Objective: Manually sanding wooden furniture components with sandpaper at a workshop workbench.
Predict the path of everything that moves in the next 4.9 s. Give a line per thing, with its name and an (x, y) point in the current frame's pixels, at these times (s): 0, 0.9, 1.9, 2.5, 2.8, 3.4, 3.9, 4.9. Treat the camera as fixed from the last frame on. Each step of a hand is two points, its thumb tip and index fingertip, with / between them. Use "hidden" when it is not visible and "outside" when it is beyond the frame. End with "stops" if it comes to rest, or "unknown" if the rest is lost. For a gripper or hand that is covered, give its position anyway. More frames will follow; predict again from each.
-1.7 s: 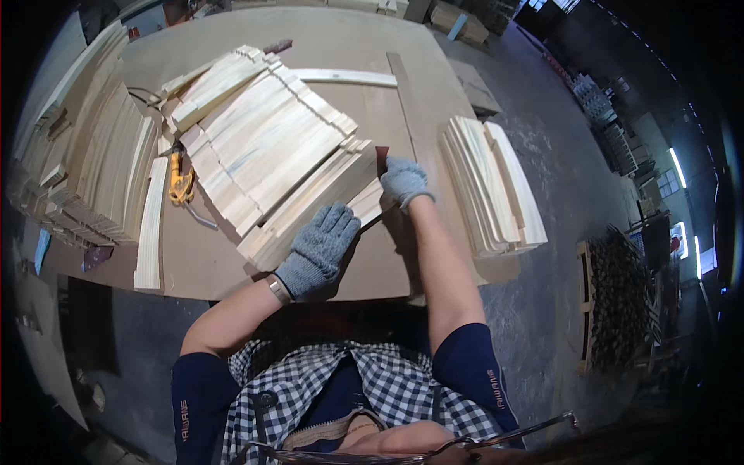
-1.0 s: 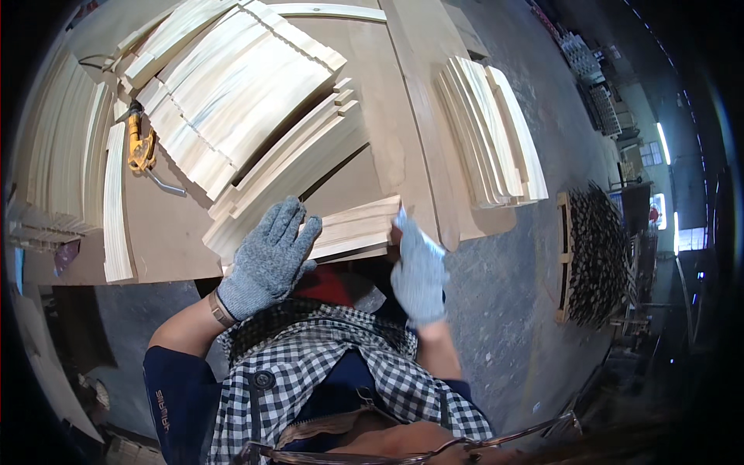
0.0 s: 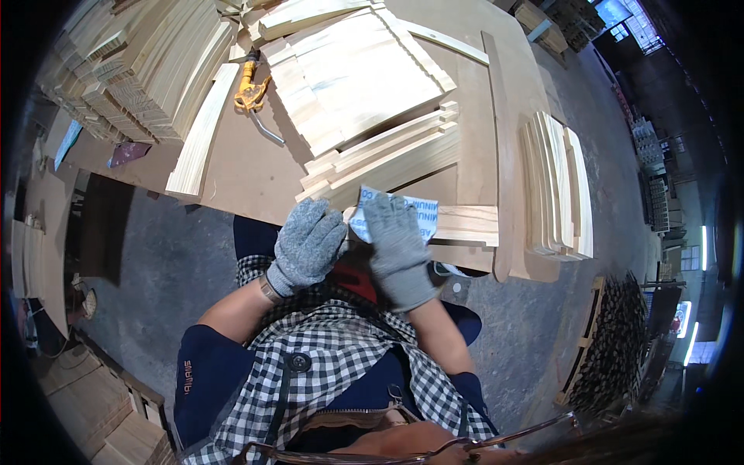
sandpaper sheet, red with blue-printed back: (395, 217) (472, 238) (464, 232) (480, 173) (493, 177) (467, 137) (467, 142) (493, 229)
notched pine slat: (423, 223) (430, 215) (448, 187) (436, 190) stops
notched pine slat: (386, 172) (386, 172) (386, 172) (386, 172) (386, 172) (392, 165) (384, 171) (405, 217)
left hand: (341, 244)/(341, 228) (391, 228)/(412, 199) (405, 214)/(417, 174) (407, 226)/(415, 190) (407, 226)/(418, 192) (399, 189)/(410, 154) (399, 191)/(403, 141) (421, 240)/(442, 213)
right hand: (373, 241)/(372, 201) (440, 263)/(460, 225) (436, 234)/(452, 206) (460, 172)/(463, 162) (467, 174)/(474, 166) (445, 133)/(453, 117) (442, 134)/(448, 123) (480, 240)/(484, 210)

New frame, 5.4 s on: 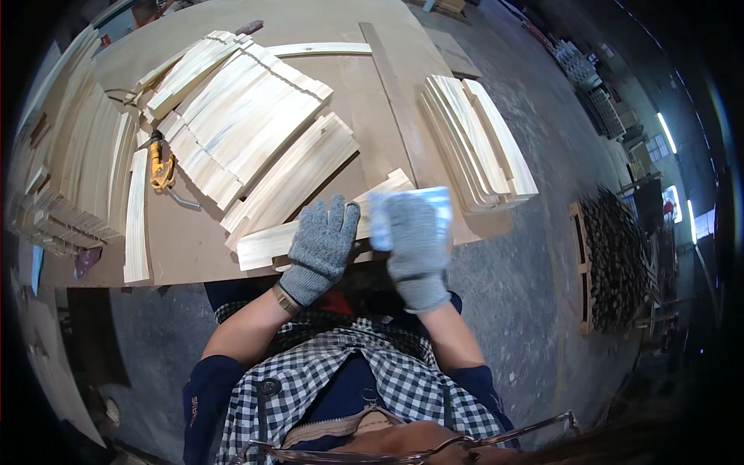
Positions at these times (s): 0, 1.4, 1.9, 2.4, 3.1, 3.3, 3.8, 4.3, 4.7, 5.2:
sandpaper sheet, red with blue-printed back: (410, 217) (256, 256) (272, 241) (410, 247) (442, 199) (387, 195) (320, 256) (416, 198) (412, 181) (286, 257)
notched pine slat: (325, 232) (327, 229) (335, 227) (328, 227) (350, 222) (346, 220) (355, 215) (353, 214) (346, 217) (351, 220)
left hand: (354, 243)/(352, 207) (365, 224)/(361, 199) (366, 217)/(367, 200) (365, 220)/(361, 201) (396, 206)/(385, 182) (412, 213)/(403, 185) (406, 213)/(396, 188) (400, 210)/(384, 185) (383, 245)/(371, 211) (393, 247)/(385, 208)
right hand: (399, 245)/(397, 210) (271, 295)/(251, 275) (272, 275)/(248, 250) (424, 278)/(398, 247) (439, 224)/(430, 193) (393, 217)/(370, 190) (358, 274)/(321, 266) (414, 220)/(405, 196) (408, 203)/(410, 177) (306, 292)/(287, 279)

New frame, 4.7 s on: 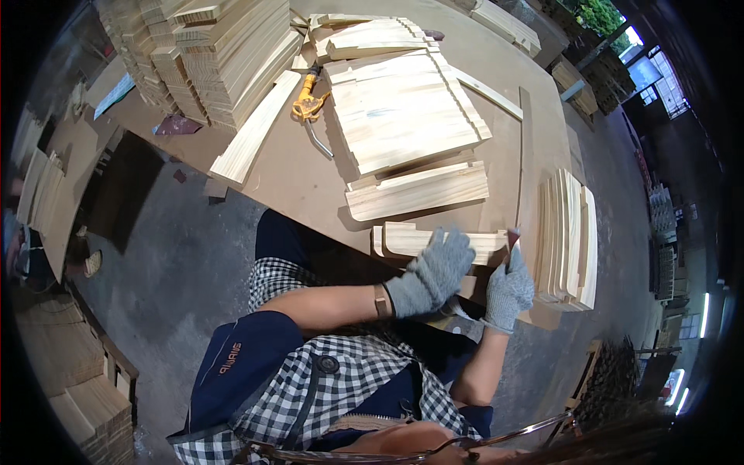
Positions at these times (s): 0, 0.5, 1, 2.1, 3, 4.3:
sandpaper sheet, red with blue-printed back: (513, 246) (381, 246) (494, 270) (534, 281) (521, 264) (381, 241)
notched pine slat: (446, 244) (449, 249) (451, 246) (465, 257) hidden hidden
notched pine slat: (418, 194) (418, 194) (418, 194) (475, 222) (443, 242) (442, 254)
left hand: (460, 284)/(466, 251) (467, 291)/(481, 255) (463, 286)/(478, 260) (392, 235)/(439, 200) (460, 270)/(465, 223) (474, 258)/(480, 247)
right hand: (501, 262)/(512, 242) (379, 286)/(369, 265) (493, 301)/(498, 274) (516, 286)/(541, 263) (509, 285)/(520, 260) (370, 268)/(361, 238)

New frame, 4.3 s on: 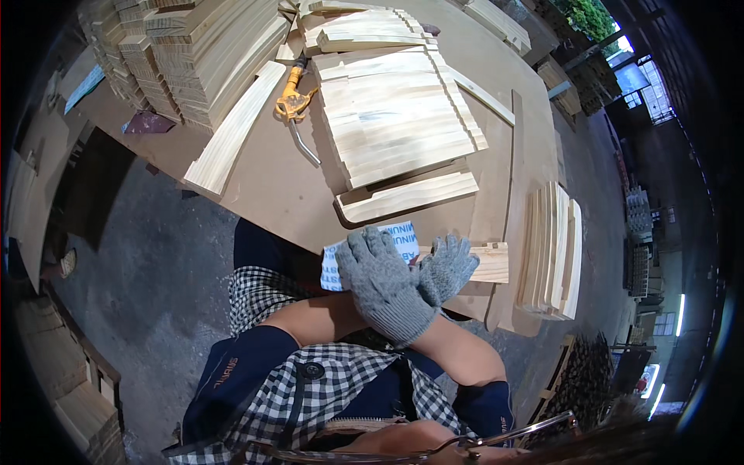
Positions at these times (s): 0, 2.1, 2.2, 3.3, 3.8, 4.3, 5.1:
sandpaper sheet, red with blue-printed back: (370, 256) (509, 315) (516, 320) (509, 273) (499, 266) (487, 262) (504, 270)
notched pine slat: (428, 263) (464, 268) (464, 268) hidden hidden hidden hidden
notched pine slat: (409, 199) (457, 201) (458, 210) (430, 257) (433, 254) (433, 254) hidden
notched pine slat: hidden (488, 221) (488, 221) (488, 221) (488, 221) (447, 217) (470, 271)
left hand: (461, 269)/(467, 258) (465, 222)/(459, 217) (468, 230)/(459, 226) (444, 284)/(463, 251) (445, 234)/(440, 201) (431, 217)/(434, 173) (456, 288)/(468, 246)
right hand: (358, 283)/(349, 251) (494, 332)/(518, 306) (499, 334)/(524, 311) (486, 285)/(500, 255) (479, 274)/(490, 253) (465, 272)/(481, 245) (498, 284)/(509, 255)

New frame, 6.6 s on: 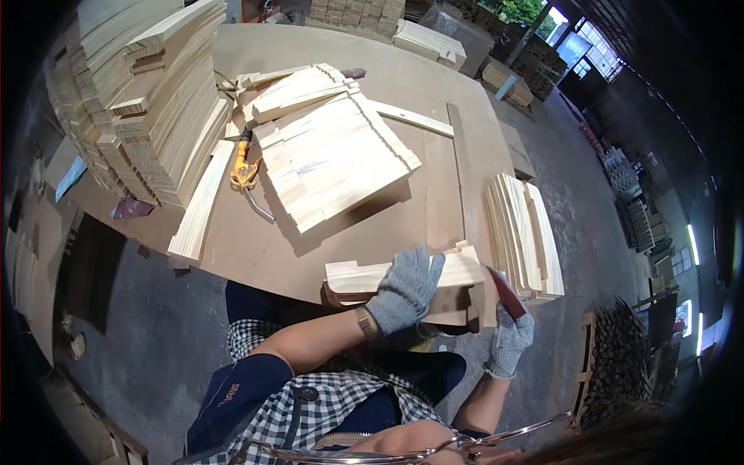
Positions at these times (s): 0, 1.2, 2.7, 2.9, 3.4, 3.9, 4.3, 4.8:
sandpaper sheet, red with blue-printed back: (506, 293) (460, 283) (495, 288) (480, 271) (502, 325) (411, 237) (341, 279) (525, 305)
notched pine slat: hidden (363, 209) (418, 274) (404, 277) (405, 274) (398, 274) (404, 282) (402, 274)
left hand: (428, 290)/(435, 256) (377, 219)/(376, 191) (422, 299)/(428, 257) (430, 303)/(433, 257) (434, 301)/(433, 257) (439, 290)/(435, 263) (438, 291)/(438, 276) (430, 286)/(437, 262)
right hand: (491, 305)/(495, 288) (444, 306)/(448, 269) (481, 306)/(492, 286) (475, 282)/(480, 257) (484, 335)/(490, 307) (426, 255)/(411, 234) (342, 317)/(323, 298) (505, 324)/(516, 309)

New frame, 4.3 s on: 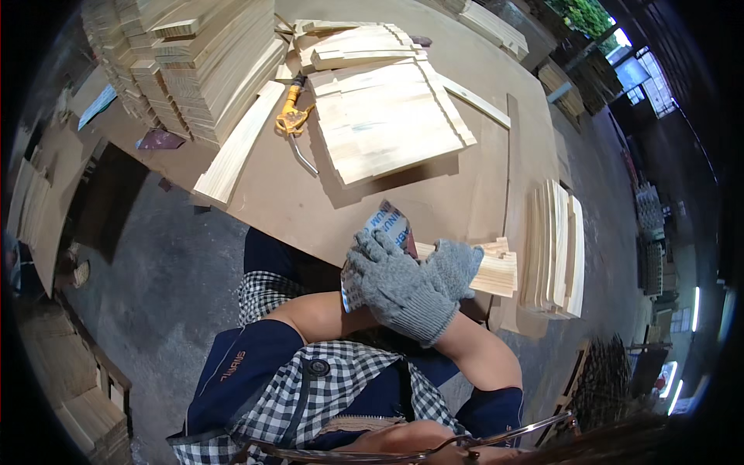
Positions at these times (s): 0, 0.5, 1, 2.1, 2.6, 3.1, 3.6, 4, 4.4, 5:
sandpaper sheet, red with blue-printed back: (379, 250) (548, 318) (579, 305) (552, 346) (527, 331) (525, 357) (527, 339) (515, 328) (505, 324) (500, 314)
notched pine slat: (439, 266) (441, 260) (498, 292) (458, 250) (465, 259) stops
left hand: (469, 282)/(472, 267) (463, 276)/(475, 253) (494, 293)/(486, 283) (459, 269)/(482, 225) (499, 337)/(522, 302) (434, 267)/(435, 260) (405, 354)/(434, 330) (451, 231)/(465, 232) (487, 242)/(478, 231) (265, 260)/(260, 244)
right hand: (371, 290)/(355, 266) (525, 332)/(539, 320) (553, 317)/(580, 300) (543, 360)/(556, 348) (529, 350)/(540, 327) (530, 366)/(549, 347) (527, 356)/(543, 340) (516, 346)/(532, 327) (500, 337)/(514, 329) (489, 330)/(496, 329)

